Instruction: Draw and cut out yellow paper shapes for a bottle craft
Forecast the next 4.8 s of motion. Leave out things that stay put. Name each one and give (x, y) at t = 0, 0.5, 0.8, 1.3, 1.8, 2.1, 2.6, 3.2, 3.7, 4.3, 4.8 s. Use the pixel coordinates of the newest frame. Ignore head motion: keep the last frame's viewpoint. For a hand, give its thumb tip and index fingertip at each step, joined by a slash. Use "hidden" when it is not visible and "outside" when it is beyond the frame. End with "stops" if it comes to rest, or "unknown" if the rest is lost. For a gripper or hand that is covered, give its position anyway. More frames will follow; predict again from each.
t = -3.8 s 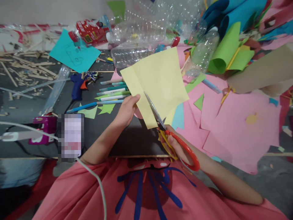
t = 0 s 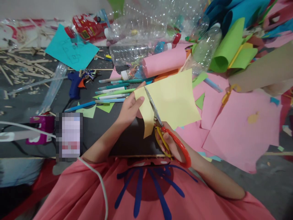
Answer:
scissors with red and yellow handles: hidden (162, 127) (172, 123) (188, 116) (193, 113) (191, 108) (193, 105) stops
yellow paper sheet: (172, 100) (171, 101) (174, 101) (194, 108) stops
yellow paper strip: hidden hidden hidden (140, 105) (142, 106) (142, 107) (143, 104) (149, 103) (149, 104) (150, 96) (152, 96)
left hand: (147, 96)/(149, 87) (146, 96)/(144, 80) (147, 96)/(144, 81) (136, 87)/(133, 79) (139, 88)/(138, 93) (140, 89)/(141, 95) (138, 88)/(137, 93) (152, 107)/(151, 102) (148, 102)/(149, 106) (149, 100)/(142, 101) (150, 100)/(139, 98)

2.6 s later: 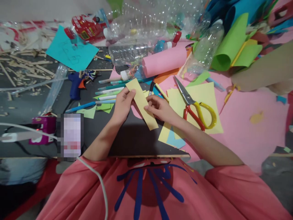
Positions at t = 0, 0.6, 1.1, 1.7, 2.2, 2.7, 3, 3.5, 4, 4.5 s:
yellow paper strip: (142, 105) (148, 103) (149, 104) (149, 96) (151, 96) (151, 97) (149, 109) (150, 113) (150, 109) (152, 111)
left hand: (137, 88)/(137, 93) (151, 107)/(151, 102) (148, 102)/(149, 107) (149, 100)/(141, 101) (149, 100)/(139, 98) (142, 94)/(134, 97) (143, 94)/(135, 96) (150, 103)/(150, 103) (145, 99)/(144, 97) (150, 102)/(145, 104)
right hand: (142, 108)/(145, 105) (153, 95)/(158, 95) (151, 100)/(156, 92) (159, 91)/(162, 89) (155, 96)/(162, 89) (166, 86)/(161, 91) (146, 104)/(152, 101) (149, 100)/(151, 98) (145, 109)/(148, 101) (148, 110)/(152, 109)

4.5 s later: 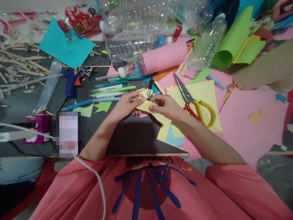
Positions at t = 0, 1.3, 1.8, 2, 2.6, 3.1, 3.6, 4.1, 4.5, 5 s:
yellow paper strip: (151, 110) (151, 109) (152, 112) (146, 118) (145, 120) (147, 120) (149, 121) (149, 120) (139, 111) (146, 113)
left hand: (149, 100)/(143, 102) (141, 94)/(136, 97) (145, 99)/(138, 99) (148, 102)/(141, 103) (149, 106)/(145, 107) (149, 105)/(145, 107) (149, 105)/(146, 107) (152, 106)/(146, 107) (137, 96)/(135, 101) (141, 97)/(139, 103)
right hand: (147, 109)/(151, 107) (148, 106)/(156, 108) (146, 108)/(158, 108) (143, 119)/(153, 118) (146, 104)/(151, 106) (147, 104)/(151, 106) (148, 104)/(151, 106) (152, 103)/(154, 105) (155, 97)/(158, 100) (144, 113)/(140, 99)

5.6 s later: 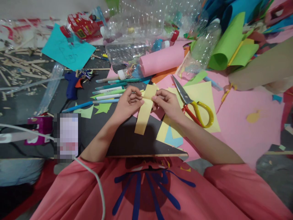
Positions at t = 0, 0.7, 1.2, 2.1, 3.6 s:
yellow paper strip: (146, 109) (147, 108) (147, 112) (149, 113) (151, 107)
left hand: (147, 103)/(138, 97) (146, 103)/(147, 97) (149, 104)/(147, 98) (143, 97)/(142, 101) (150, 103)/(143, 93)
right hand: (151, 96)/(155, 100) (149, 100)/(152, 97) (149, 102)/(150, 98) (150, 99)/(150, 102) (152, 97)/(152, 98)

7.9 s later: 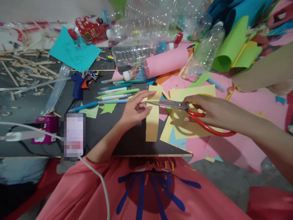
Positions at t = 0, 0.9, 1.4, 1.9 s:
scissors with red and yellow handles: (189, 109) (188, 109) (196, 104) (198, 104)
yellow paper strip: (153, 114) (151, 114) (147, 108) (145, 105)
left hand: (152, 107)/(156, 94) (151, 107)/(156, 95) (146, 100)/(147, 87) (142, 99)/(143, 85)
right hand: (181, 116)/(181, 105) (182, 115)/(180, 107) (194, 110)/(193, 104) (203, 109)/(202, 102)

